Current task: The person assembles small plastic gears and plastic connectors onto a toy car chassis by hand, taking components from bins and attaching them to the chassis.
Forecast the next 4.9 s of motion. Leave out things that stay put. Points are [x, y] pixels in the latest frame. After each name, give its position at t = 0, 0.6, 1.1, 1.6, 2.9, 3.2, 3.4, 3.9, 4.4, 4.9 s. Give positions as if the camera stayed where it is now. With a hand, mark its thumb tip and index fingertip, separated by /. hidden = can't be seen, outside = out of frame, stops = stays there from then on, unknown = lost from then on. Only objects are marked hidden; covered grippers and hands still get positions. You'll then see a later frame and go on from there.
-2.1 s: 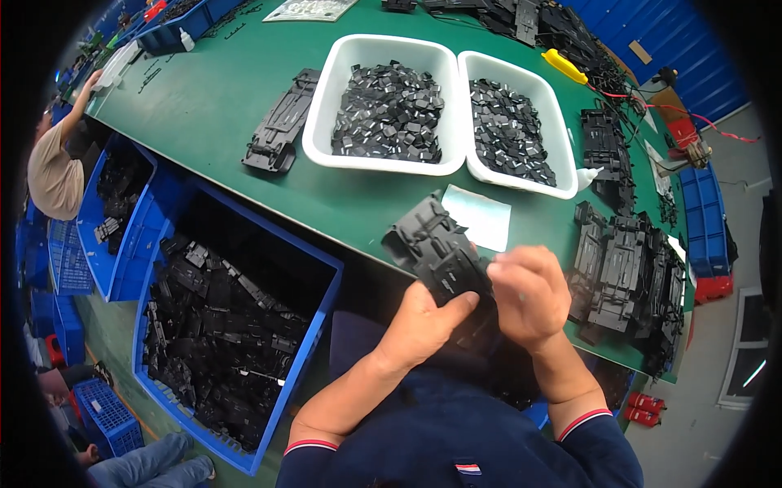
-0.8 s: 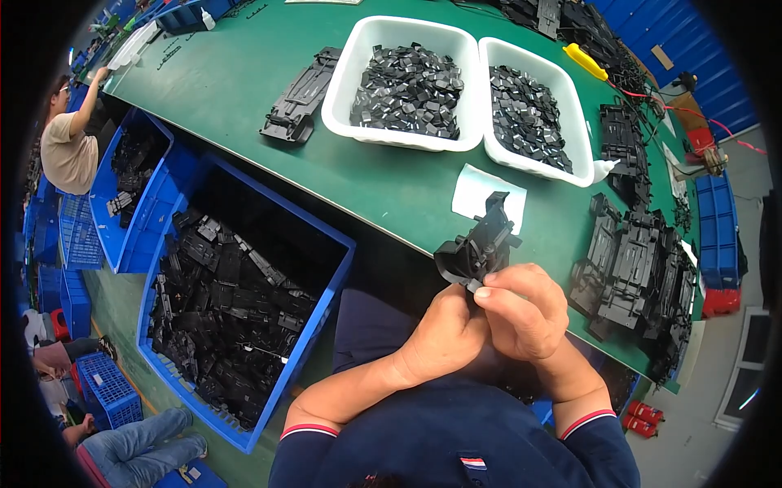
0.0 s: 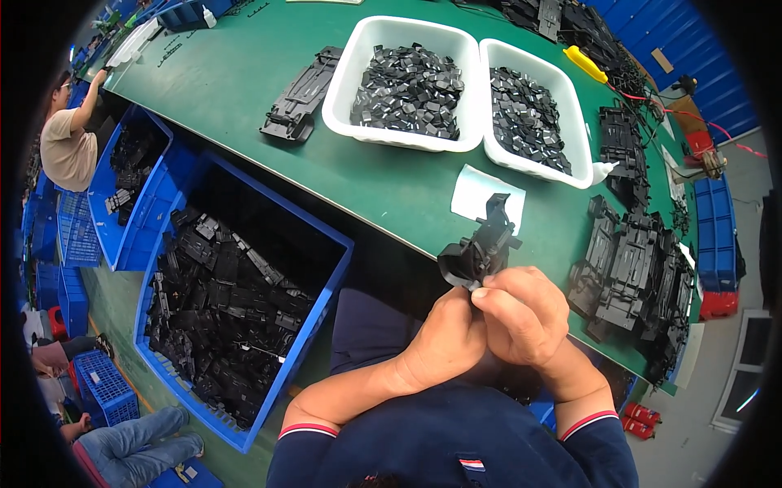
black toy car chassis: [481, 254] [467, 259] [557, 276] [700, 296] hidden hidden hidden [672, 283] stops
black toy car chassis: hidden hidden hidden hidden [270, 284] [268, 305] [253, 306] [283, 281] [339, 292] [375, 295]
left hand: [486, 311]/[492, 296] [488, 295]/[490, 251] [546, 316]/[542, 274] [491, 321]/[495, 279] [286, 287]/[278, 299] [270, 312]/[272, 315] [239, 307]/[248, 298] [290, 301]/[304, 260] [335, 311]/[374, 261] [392, 313]/[390, 281]
right hand: [489, 291]/[488, 291] [493, 313]/[532, 266] [515, 327]/[570, 271] [686, 317]/[703, 312] [567, 287]/[569, 274] [545, 278]/[544, 266] [530, 260]/[535, 244] [542, 149]/[542, 142] [524, 142]/[528, 139] [580, 191]/[575, 174]

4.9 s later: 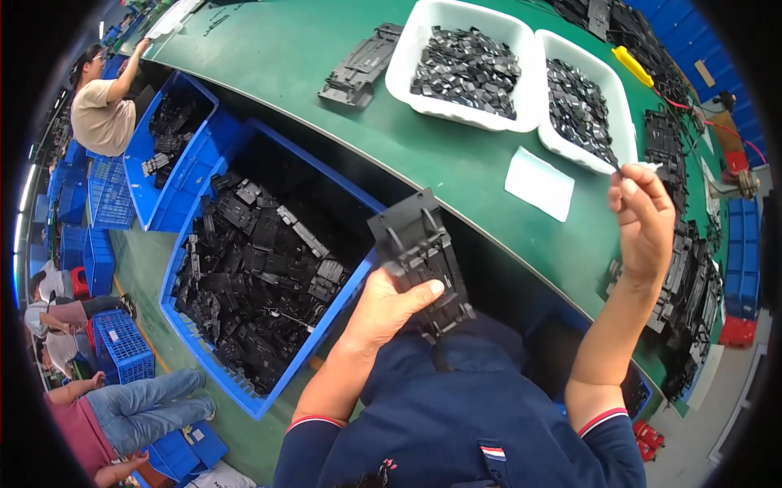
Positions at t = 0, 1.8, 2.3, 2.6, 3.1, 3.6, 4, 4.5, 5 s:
black toy car chassis: [423, 266] [446, 210] [489, 217] [489, 215] [488, 213] [474, 208] [474, 217] stops
small black plastic connector: [616, 170] [569, 199] [556, 186] [544, 184] [543, 183] [579, 230] [566, 262] [562, 261] [558, 256]
left hand: [439, 285]/[439, 253] [462, 234]/[453, 198] [510, 242]/[511, 202] [511, 245]/[512, 203] [513, 244]/[512, 202] [495, 231]/[494, 192] [493, 243]/[489, 191] [501, 251]/[499, 195] [508, 257]/[504, 199]
right hand: [628, 184]/[624, 168] [573, 208]/[573, 196] [566, 187]/[561, 179] [551, 184]/[549, 177] [551, 183]/[551, 178] [581, 238]/[592, 232] [562, 271]/[573, 266] [560, 275]/[567, 269] [561, 270]/[563, 263]

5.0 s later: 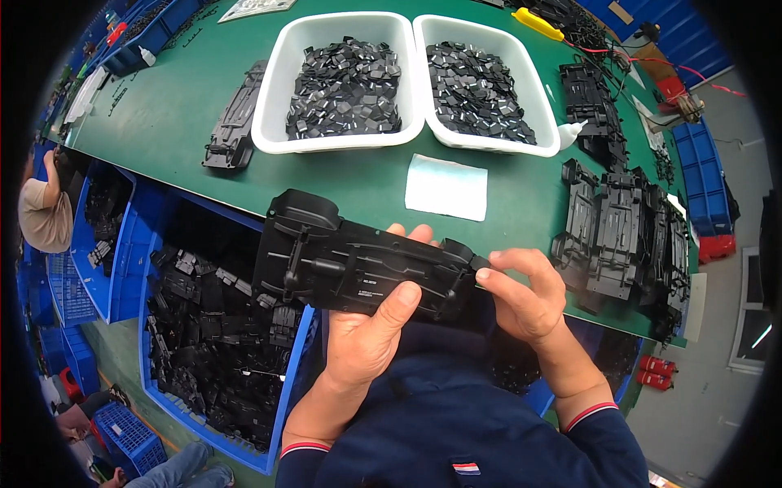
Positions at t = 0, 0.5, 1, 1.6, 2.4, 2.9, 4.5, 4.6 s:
black toy car chassis: [369, 264] [369, 272] [369, 267] [363, 256] [388, 257] [394, 245] [394, 233] [394, 233]
small black plastic connector: hidden hidden hidden hidden [528, 130] [529, 133] [489, 263] [491, 273]
left hand: [413, 291]/[395, 228] [417, 300]/[400, 236] [420, 298]/[400, 231] [391, 276]/[374, 229] [420, 281]/[407, 234] [424, 265]/[410, 222] [418, 246]/[418, 208] [418, 247]/[419, 207]
right hand: [490, 275]/[485, 273] [489, 277]/[480, 273] [483, 272]/[479, 266] [501, 116]/[502, 107] [539, 127]/[530, 114] [536, 133]/[527, 127] [494, 266]/[499, 264] [494, 279]/[500, 279]

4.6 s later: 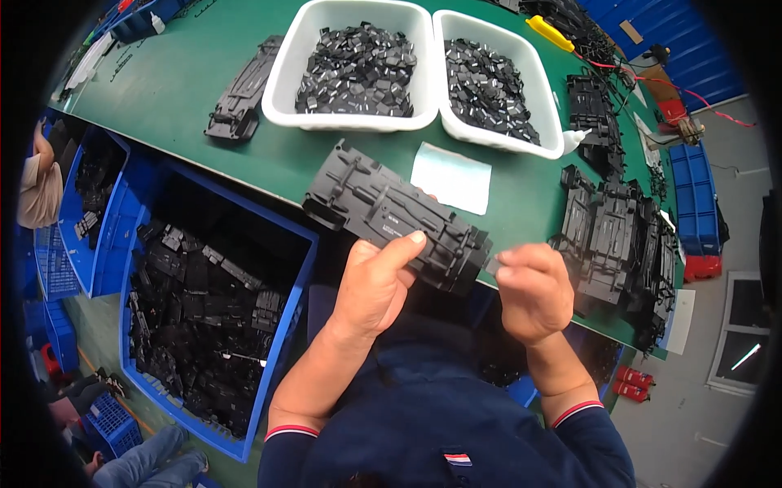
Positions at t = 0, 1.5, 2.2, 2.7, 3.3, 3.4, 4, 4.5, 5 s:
black toy car chassis: [397, 218] [393, 226] [393, 228] [392, 225] [391, 233] [391, 233] [393, 233] [401, 229] [411, 218]
small black plastic connector: [492, 265] [466, 300] [466, 302] [461, 296] hidden hidden hidden hidden hidden
small black plastic connector: hidden hidden hidden hidden hidden hidden [388, 84] [493, 179] [489, 189]
left hand: [422, 234]/[424, 196] [432, 251]/[430, 209] [427, 244]/[440, 214] [426, 240]/[437, 211] [415, 251]/[421, 223] [415, 252]/[422, 222] [417, 251]/[426, 221] [427, 244]/[431, 214] [432, 231]/[435, 201]
right hand: [494, 272]/[502, 271] [471, 308]/[470, 307] [471, 308]/[471, 307] [468, 302]/[465, 302] [468, 124]/[467, 114] [431, 87]/[430, 79] [397, 85]/[398, 81] [501, 189]/[497, 174] [498, 186]/[493, 182]

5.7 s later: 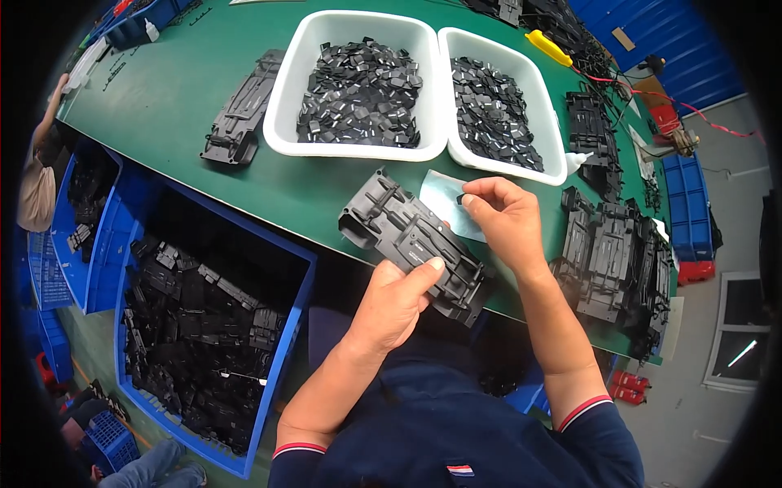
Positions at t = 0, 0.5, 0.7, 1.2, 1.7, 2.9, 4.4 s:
black toy car chassis: [413, 246] [414, 245] [417, 246] [439, 272] [447, 286] [447, 290] [398, 281]
small black plastic connector: [461, 200] [459, 197] [475, 197] [493, 266] [493, 271] [490, 271] hidden
left hand: [438, 261]/[443, 231] [441, 259]/[448, 229] [440, 260]/[444, 231] [465, 310]/[475, 273] [477, 324]/[488, 310] [477, 327]/[483, 319] [426, 313]/[429, 270]
right hand: [467, 199]/[465, 190] [469, 198]/[467, 189] [485, 202]/[484, 192] [497, 275]/[502, 275] [497, 280]/[504, 278] [500, 286]/[499, 276] [467, 130]/[465, 125]

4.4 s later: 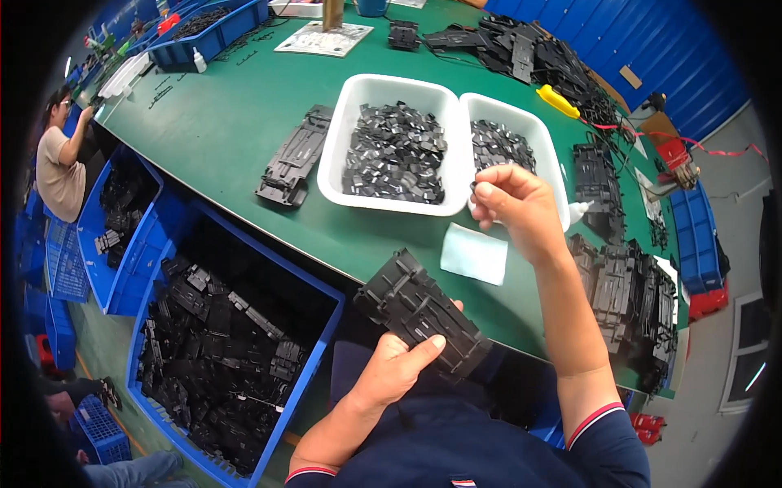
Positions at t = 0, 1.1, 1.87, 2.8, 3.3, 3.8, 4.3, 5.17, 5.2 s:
black toy car chassis: [422, 315] [439, 288] [438, 287] [453, 300] [459, 301] [465, 305] [470, 305] [505, 317] [516, 316]
small black plastic connector: [474, 187] [480, 245] [482, 243] [464, 333] [459, 336] [463, 338] [463, 337] hidden hidden
left hand: [445, 342]/[449, 307] [458, 305]/[455, 276] [459, 304]/[459, 277] [479, 342]/[491, 333] [474, 350]/[489, 343] [475, 356]/[488, 351] [475, 358]/[487, 354] [521, 355]/[511, 306] [530, 357]/[519, 307]
right hand: [482, 189]/[481, 185] [485, 245]/[480, 239] [490, 247]/[487, 238] [470, 343]/[469, 339] [465, 342]/[468, 341] [478, 348]/[470, 339] [479, 349]/[471, 337] [498, 365]/[550, 304] [508, 364]/[560, 305]

